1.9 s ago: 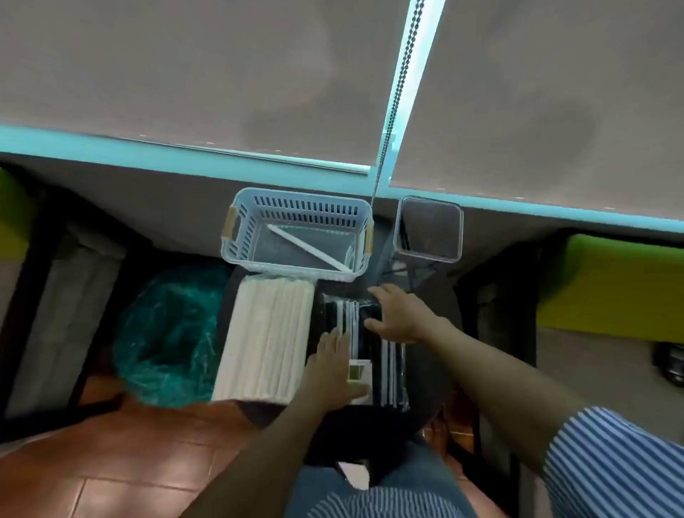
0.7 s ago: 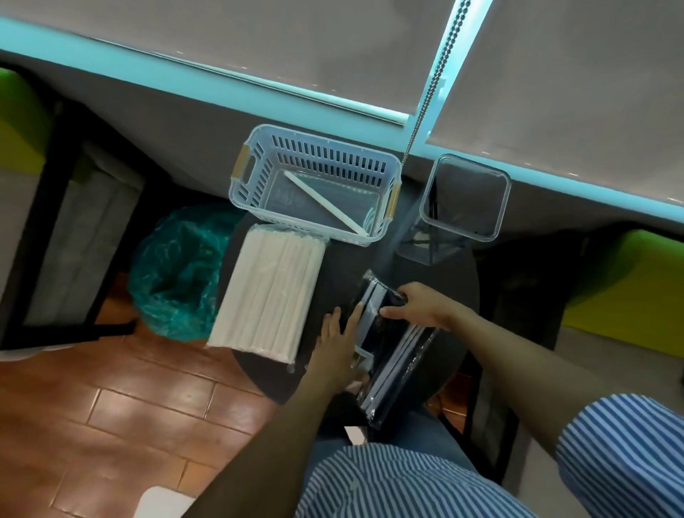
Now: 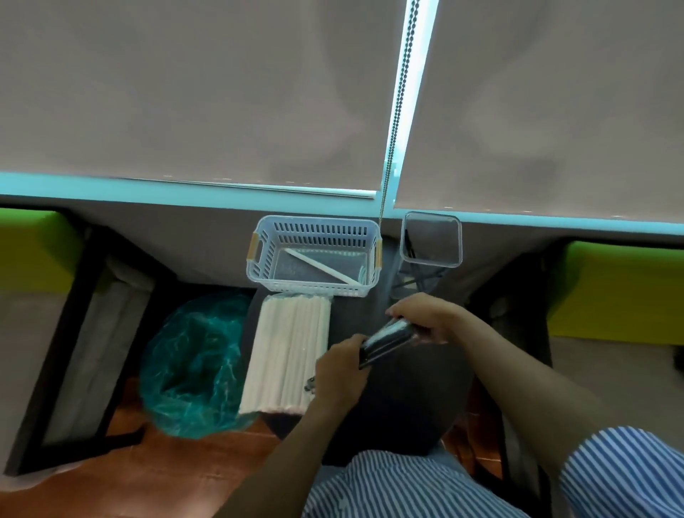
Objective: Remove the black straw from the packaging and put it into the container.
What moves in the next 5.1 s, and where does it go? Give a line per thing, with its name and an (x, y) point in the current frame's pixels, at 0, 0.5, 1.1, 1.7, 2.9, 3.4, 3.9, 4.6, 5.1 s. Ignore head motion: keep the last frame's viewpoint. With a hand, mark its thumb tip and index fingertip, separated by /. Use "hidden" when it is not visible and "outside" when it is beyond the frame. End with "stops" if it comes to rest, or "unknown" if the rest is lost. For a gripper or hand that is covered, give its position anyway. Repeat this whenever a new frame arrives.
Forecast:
clear pack of black straws: (369, 349) (357, 334) (359, 349) (370, 351) (372, 345) (370, 340) stops
bunch of wrapped black straws: hidden hidden hidden hidden hidden (380, 326) (372, 319) (384, 304) (395, 282)
left hand: (373, 352)/(368, 335) (363, 345)/(354, 340) (363, 352)/(358, 349) (369, 367)/(369, 349) (367, 357)/(365, 340) (368, 353)/(367, 336) (366, 357)/(364, 338) (369, 350)/(367, 331) (365, 349)/(365, 329)
right hand: (394, 318)/(388, 321) (375, 303)/(370, 287) (388, 314)/(392, 282) (410, 275)/(429, 259) (384, 295)/(383, 287) (384, 288)/(386, 270) (380, 283)/(379, 282) (390, 264)/(379, 267) (405, 239)/(399, 240)

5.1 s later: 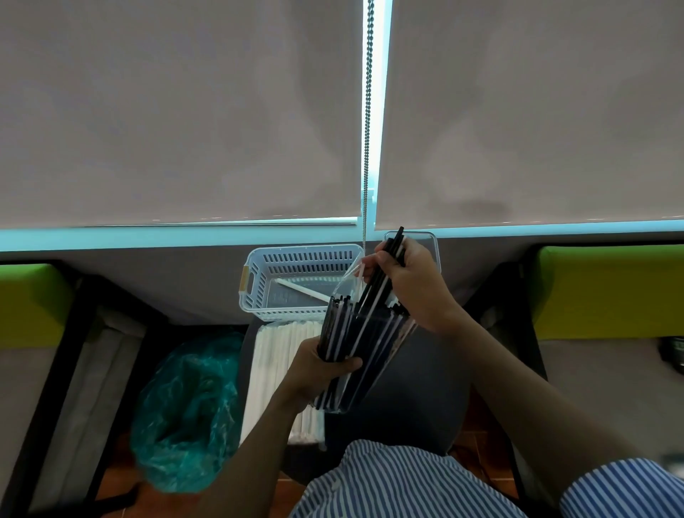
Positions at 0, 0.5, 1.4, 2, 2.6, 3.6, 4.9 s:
clear pack of black straws: (358, 352) (355, 352) (345, 354) (345, 346) (347, 346) (351, 348) (358, 352)
bunch of wrapped black straws: (376, 290) (384, 271) (432, 226) (410, 269) stops
left hand: (359, 363)/(357, 344) (349, 360)/(349, 350) (341, 360)/(339, 351) (340, 352)/(340, 344) (347, 351)/(346, 343) (352, 349)/(351, 342) (358, 353)/(357, 348)
right hand: (383, 254)/(378, 255) (389, 234)/(386, 234) (432, 190)/(431, 190) (402, 249)/(401, 247) (366, 272)/(365, 273) (349, 291)/(346, 280) (362, 308)/(363, 305)

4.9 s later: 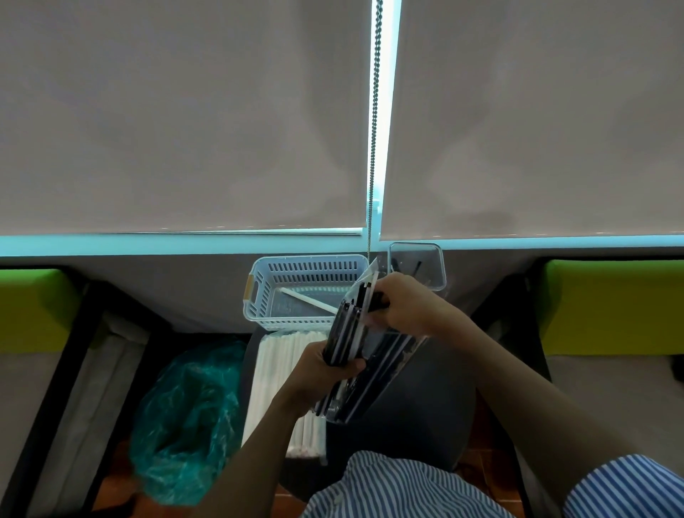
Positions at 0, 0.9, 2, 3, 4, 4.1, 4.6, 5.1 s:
clear pack of black straws: (361, 363) (363, 367) (351, 368) (348, 360) (348, 373) (348, 374) (351, 370) (355, 366)
bunch of wrapped black straws: (352, 333) (361, 317) (441, 185) (403, 281) (403, 281) (403, 281) hidden hidden
left hand: (362, 364)/(361, 360) (362, 366)/(361, 360) (348, 372)/(346, 368) (345, 363)/(343, 359) (350, 373)/(349, 366) (351, 372)/(351, 366) (353, 366)/(353, 360) (355, 359)/(356, 357)
right hand: (366, 319)/(368, 316) (362, 296)/(359, 295) (442, 158)/(441, 155) (408, 235)/(406, 235) (351, 329)/(349, 321) (345, 330)/(344, 317) (354, 308)/(353, 301) (360, 286)/(358, 282)

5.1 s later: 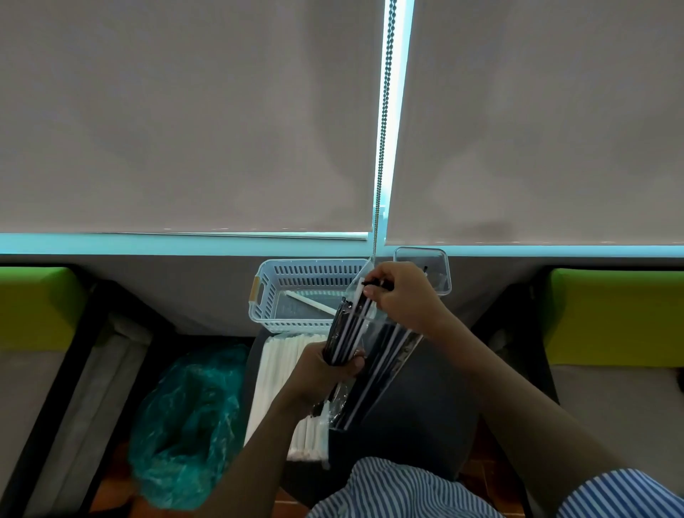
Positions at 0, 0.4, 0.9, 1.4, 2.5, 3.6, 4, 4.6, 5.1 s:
clear pack of black straws: (360, 367) (360, 366) (360, 369) (361, 367) (347, 375) (348, 377) (346, 379) (346, 383) (342, 376)
bunch of wrapped black straws: (352, 330) (353, 325) (357, 323) (366, 306) (449, 206) (410, 290) hidden hidden hidden
left hand: (360, 361)/(361, 358) (360, 356)/(363, 355) (362, 363)/(361, 360) (364, 358)/(364, 356) (346, 371)/(347, 371) (343, 373)/(344, 373) (343, 373)/(343, 373) (344, 377)/(343, 377) (342, 373)/(343, 371)
right hand: (367, 288)/(364, 284) (366, 281)/(368, 273) (365, 284)/(362, 289) (379, 268)/(369, 271) (464, 180)/(460, 171) (416, 262)/(418, 252) (391, 270)/(384, 265) (347, 329)/(331, 314) (328, 328)/(331, 326)

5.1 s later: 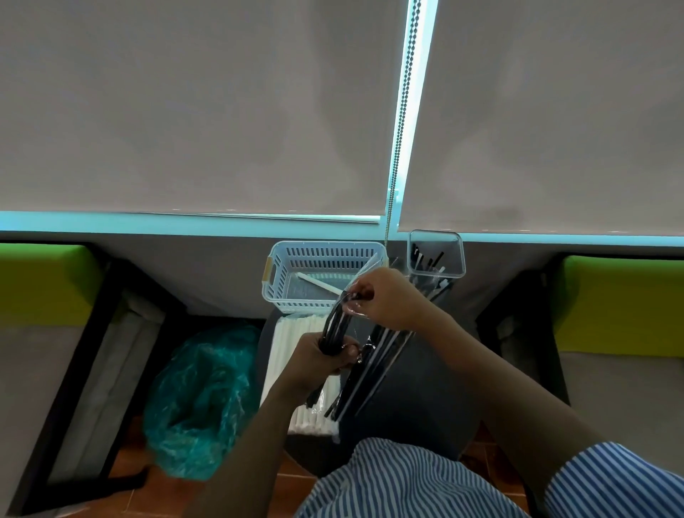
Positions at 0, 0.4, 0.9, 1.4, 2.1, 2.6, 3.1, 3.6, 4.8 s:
bunch of wrapped black straws: (337, 333) (350, 314) (357, 299) (372, 274) (463, 177) (432, 253) (420, 273) hidden hidden
bunch of wrapped black straws: hidden hidden hidden hidden (330, 339) (331, 339) (333, 339) (335, 340) (348, 309)
left hand: (356, 351)/(357, 349) (357, 343)/(359, 343) (362, 339)/(363, 341) (359, 340)/(362, 340) (357, 340)/(358, 341) (355, 340)/(356, 343) (359, 340)/(361, 342) (361, 342)/(361, 342) (359, 337)/(362, 336)
right hand: (344, 307)/(346, 305) (365, 275)/(365, 276) (360, 269)/(361, 271) (381, 241)/(379, 246) (464, 146)/(466, 155) (433, 230)/(438, 236) (418, 229)/(414, 227) (358, 301)/(358, 301) (370, 268)/(371, 263)

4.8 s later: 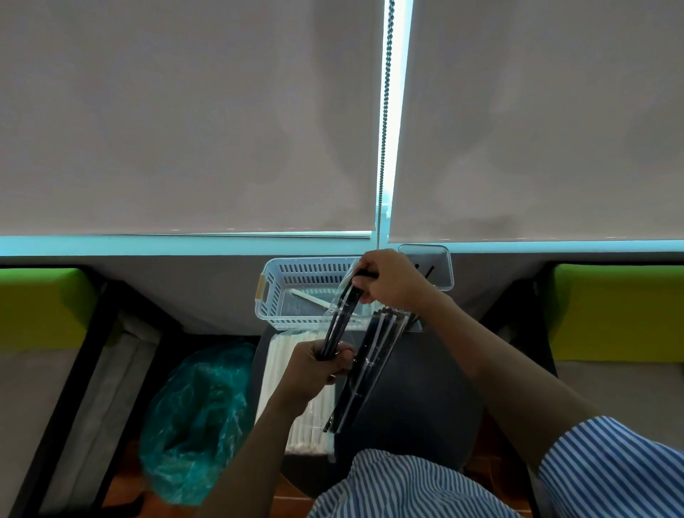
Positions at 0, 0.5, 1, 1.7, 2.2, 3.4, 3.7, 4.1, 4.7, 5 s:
clear pack of black straws: (358, 363) (355, 360) (357, 359) (350, 360) (348, 359) (348, 313) (340, 318) (335, 327) (344, 332) (347, 336)
bunch of wrapped black straws: (338, 326) (332, 316) (348, 294) (451, 208) (432, 274) (413, 283) (413, 283) hidden hidden hidden
left hand: (349, 353)/(352, 352) (349, 346)/(352, 347) (350, 347)/(353, 347) (340, 351)/(344, 348) (337, 351)/(341, 348) (319, 304)/(328, 303) (356, 335)/(338, 307) (347, 347)/(334, 321) (353, 357)/(347, 331) (356, 367)/(347, 341)
right hand: (358, 284)/(359, 279) (338, 285)/(334, 283) (362, 256)/(356, 255) (472, 178)/(472, 176) (445, 241)/(447, 241) (349, 281)/(347, 278) (337, 289)/(339, 281) (366, 233)/(362, 224) (341, 268)/(332, 269) (346, 292)/(332, 286)

